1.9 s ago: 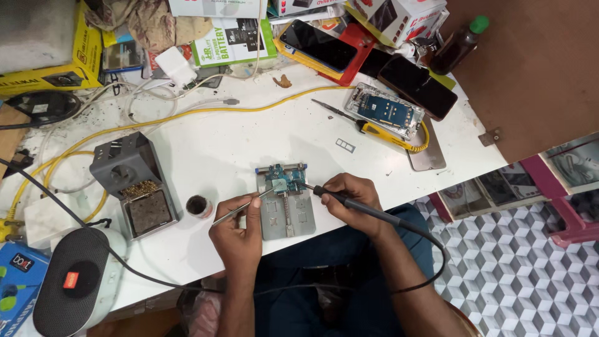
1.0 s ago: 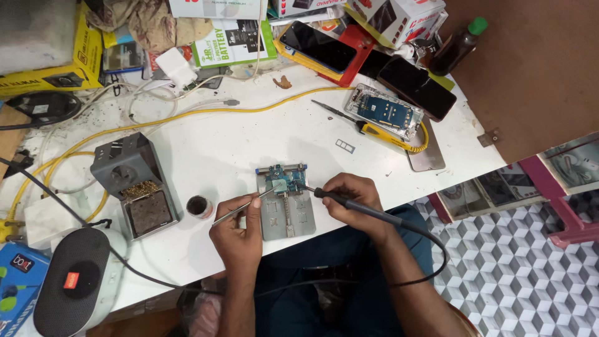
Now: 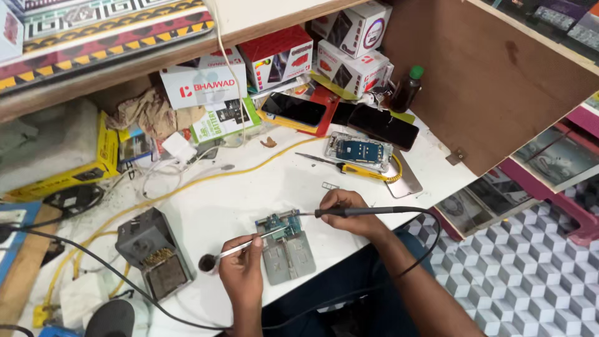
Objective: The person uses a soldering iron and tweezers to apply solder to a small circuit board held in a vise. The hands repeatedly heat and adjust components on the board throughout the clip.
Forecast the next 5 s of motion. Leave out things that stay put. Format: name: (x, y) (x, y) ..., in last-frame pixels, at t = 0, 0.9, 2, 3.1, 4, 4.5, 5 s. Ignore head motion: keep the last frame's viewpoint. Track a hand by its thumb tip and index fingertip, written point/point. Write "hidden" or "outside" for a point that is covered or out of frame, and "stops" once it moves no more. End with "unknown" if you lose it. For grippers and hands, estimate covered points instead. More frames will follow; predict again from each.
black and grey soldering iron: (348, 213) (349, 222) stops
left hand: (258, 240)/(253, 238) (265, 238)/(259, 237) (264, 239)/(259, 237) (269, 239)/(263, 237) stops
right hand: (326, 219)/(326, 212) (329, 233)/(327, 228) stops

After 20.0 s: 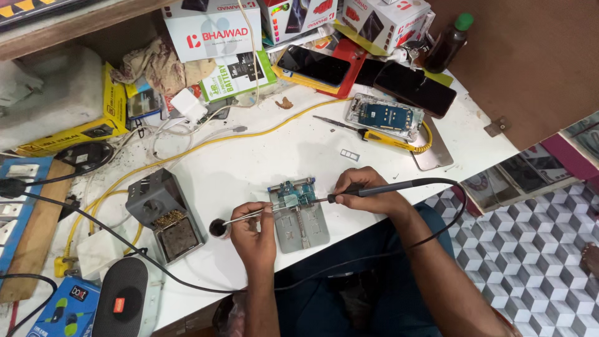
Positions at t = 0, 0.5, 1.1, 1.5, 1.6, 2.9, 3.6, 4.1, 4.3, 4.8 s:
black and grey soldering iron: (362, 193) (362, 194) (361, 197) (361, 200) (361, 200) (374, 216) (374, 218) stops
right hand: (338, 200)/(341, 199) (339, 202)/(341, 202) (341, 206)/(343, 205) (341, 211)/(341, 208) (342, 213)/(341, 209) (354, 228)/(348, 223) (354, 229)/(347, 225) (352, 229)/(343, 223) (353, 230)/(344, 223) (355, 230)/(347, 226)

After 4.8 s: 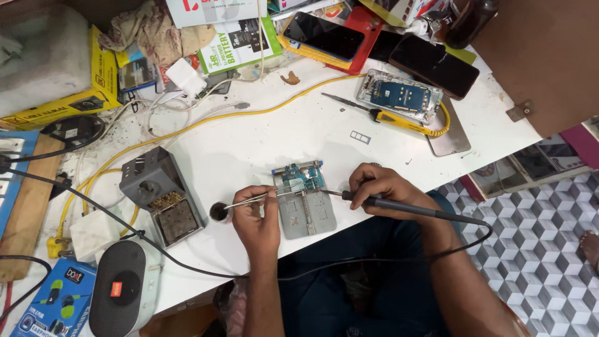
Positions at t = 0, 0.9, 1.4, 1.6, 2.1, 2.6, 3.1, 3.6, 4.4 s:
black and grey soldering iron: (378, 202) (381, 188) (378, 188) (377, 190) stops
right hand: (361, 214)/(354, 210) (361, 193)/(361, 185) (352, 194)/(355, 184) (352, 195)/(355, 186) (350, 192)/(353, 184) (350, 192)/(351, 185) stops

